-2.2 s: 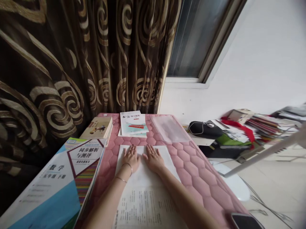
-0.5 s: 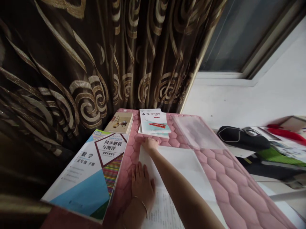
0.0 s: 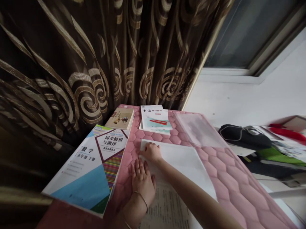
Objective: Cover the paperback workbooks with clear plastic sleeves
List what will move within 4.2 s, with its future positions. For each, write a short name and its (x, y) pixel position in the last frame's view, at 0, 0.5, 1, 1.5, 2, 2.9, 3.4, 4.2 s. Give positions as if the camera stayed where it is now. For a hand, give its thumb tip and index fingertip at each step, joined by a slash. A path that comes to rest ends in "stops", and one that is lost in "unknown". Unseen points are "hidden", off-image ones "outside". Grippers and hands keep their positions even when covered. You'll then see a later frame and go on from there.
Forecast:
left hand: (153, 175)/(145, 162) (152, 175)/(144, 161) (150, 174)/(144, 161) (218, 189)/(198, 167) (217, 190)/(200, 167) (216, 190)/(199, 168) (217, 191)/(200, 167) (158, 159)/(152, 147)
right hand: (139, 150)/(145, 151) (145, 142)/(146, 140) (197, 176)/(190, 167) (203, 168)/(201, 169) (194, 150)/(200, 154) (193, 145)/(198, 148) (198, 165)/(202, 157) (196, 151)/(200, 152)

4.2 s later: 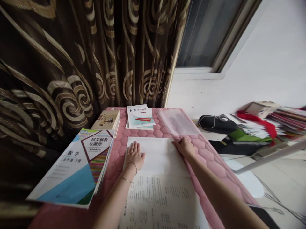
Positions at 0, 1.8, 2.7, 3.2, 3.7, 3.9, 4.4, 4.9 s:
tan and white Chinese workbook in clear sleeve: (156, 177) (162, 177) (165, 171) (148, 173) (147, 171) (148, 169) stops
left hand: (143, 153)/(138, 144) (149, 215)/(153, 219) (127, 156)/(129, 154) (128, 159)/(130, 155) (127, 159)/(127, 153) (127, 159)/(127, 153) (126, 159)/(130, 153) (125, 160)/(130, 152)
right hand: (175, 141)/(179, 142) (171, 139)/(177, 142) (212, 156)/(204, 161) (163, 163)/(158, 155) (146, 179)/(144, 163) (140, 170)/(136, 159) (130, 147)/(131, 139) (155, 163)/(157, 152)

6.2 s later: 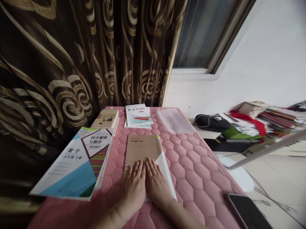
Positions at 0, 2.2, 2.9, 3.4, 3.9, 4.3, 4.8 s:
tan and white Chinese workbook in clear sleeve: (146, 164) (151, 165) (150, 157) stops
left hand: (141, 175)/(146, 164) (130, 158)/(131, 156) (128, 152)/(130, 148) (151, 178)/(150, 163) (141, 175)/(145, 162) (136, 176)/(135, 162) (143, 143)/(144, 136)
right hand: (149, 176)/(144, 163) (167, 161)/(165, 168) (168, 157)/(167, 157) (167, 158)/(167, 156) (151, 174)/(147, 165) (165, 182)/(164, 169) (141, 140)/(140, 135)

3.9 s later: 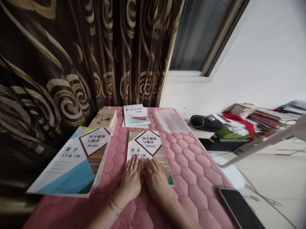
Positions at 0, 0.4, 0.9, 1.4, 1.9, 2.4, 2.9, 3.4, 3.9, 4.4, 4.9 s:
tan and white Chinese workbook in clear sleeve: (147, 156) (147, 156) (147, 156) (147, 156) (147, 156) (147, 156) (148, 154) (147, 147) stops
left hand: (139, 173)/(142, 160) (134, 173)/(133, 160) (141, 142)/(142, 135) (136, 138)/(134, 132) (143, 153)/(143, 143) (126, 155)/(128, 150) unknown
right hand: (148, 171)/(144, 163) (162, 179)/(161, 167) (139, 139)/(138, 134) (151, 137)/(156, 133) (147, 150)/(146, 143) (164, 157)/(164, 152) (164, 153)/(163, 151) (161, 146)/(162, 143) (161, 147)/(159, 145) (176, 164)/(171, 163) (145, 173)/(144, 170)

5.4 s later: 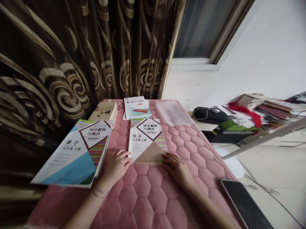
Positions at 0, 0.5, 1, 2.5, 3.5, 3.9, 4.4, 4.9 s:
left hand: (130, 161)/(132, 163) (128, 161)/(131, 162) (144, 162)/(146, 163) (124, 152)/(125, 151) (123, 142)/(124, 138) (121, 147)/(124, 145) (121, 147)/(126, 145) (121, 147)/(127, 145)
right hand: (163, 163)/(161, 163) (171, 164)/(167, 162) (148, 163)/(147, 162) (149, 122)/(149, 121) (179, 143)/(177, 147) (176, 143)/(176, 147) stops

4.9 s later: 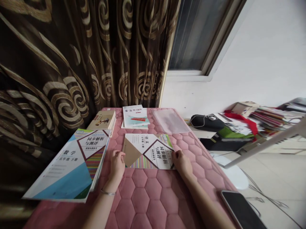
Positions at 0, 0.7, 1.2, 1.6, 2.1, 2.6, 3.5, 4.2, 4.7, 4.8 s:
tan and white Chinese workbook in clear sleeve: (149, 151) (149, 151) (149, 151) (149, 151) (149, 151) (149, 151) (149, 151) (150, 157) (145, 162) (144, 159)
left hand: (119, 157)/(125, 155) (140, 167)/(145, 165) (132, 166)/(135, 166) (116, 168)/(127, 165) (121, 169)/(128, 166) (142, 168)/(144, 165) (127, 169)/(131, 166) (128, 158)/(132, 157) (125, 150)/(125, 148) (125, 148)/(125, 145)
right hand: (174, 152)/(173, 156) (146, 169)/(147, 168) (166, 168)/(163, 167) (178, 168)/(172, 167) (179, 170)/(171, 167) (149, 167)/(150, 163) (180, 163)/(170, 159) (159, 142)/(159, 143) (161, 161)/(161, 161) (161, 158)/(160, 158)

